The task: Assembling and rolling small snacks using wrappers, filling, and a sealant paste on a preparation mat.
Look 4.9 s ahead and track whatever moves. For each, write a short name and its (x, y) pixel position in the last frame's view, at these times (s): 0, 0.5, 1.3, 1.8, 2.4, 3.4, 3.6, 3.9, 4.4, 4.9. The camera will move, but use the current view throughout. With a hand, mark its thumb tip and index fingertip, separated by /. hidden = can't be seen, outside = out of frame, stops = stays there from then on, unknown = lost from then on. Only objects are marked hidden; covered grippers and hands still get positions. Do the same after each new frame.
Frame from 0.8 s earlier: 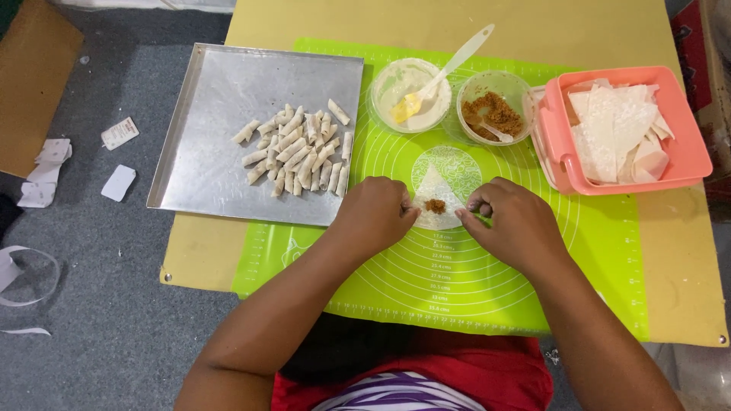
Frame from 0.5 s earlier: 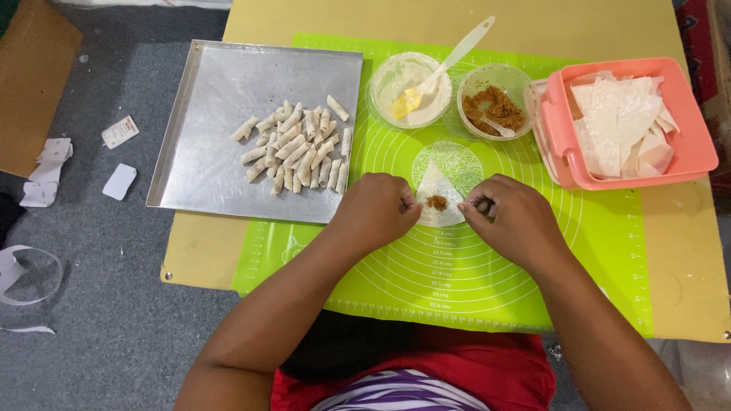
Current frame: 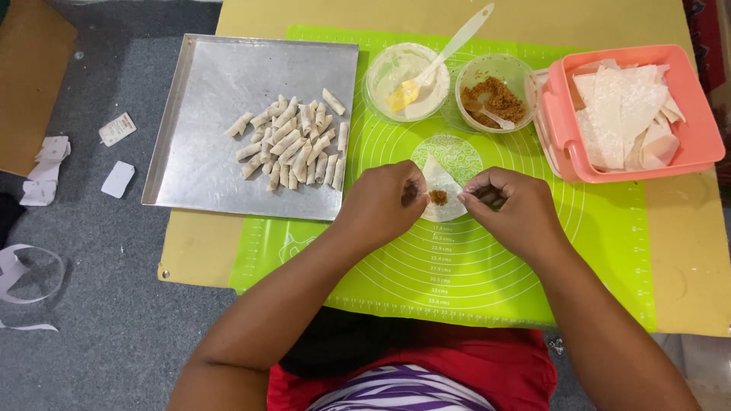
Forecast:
left hand: (420, 197)/(419, 192) (422, 192)/(422, 172) (426, 204)/(424, 161) (422, 200)/(422, 158) (430, 204)/(428, 174) (430, 205)/(435, 197) (427, 210)/(433, 205) (431, 217)/(433, 207) (438, 208)/(434, 203) (436, 205)/(426, 198)
right hand: (471, 200)/(470, 194) (465, 196)/(464, 188) (446, 210)/(446, 195) (444, 207)/(441, 199) (448, 210)/(443, 200) (463, 216)/(455, 210) (461, 216)/(457, 212) (450, 207)/(449, 203) (452, 208)/(453, 202) (453, 204)/(455, 200)

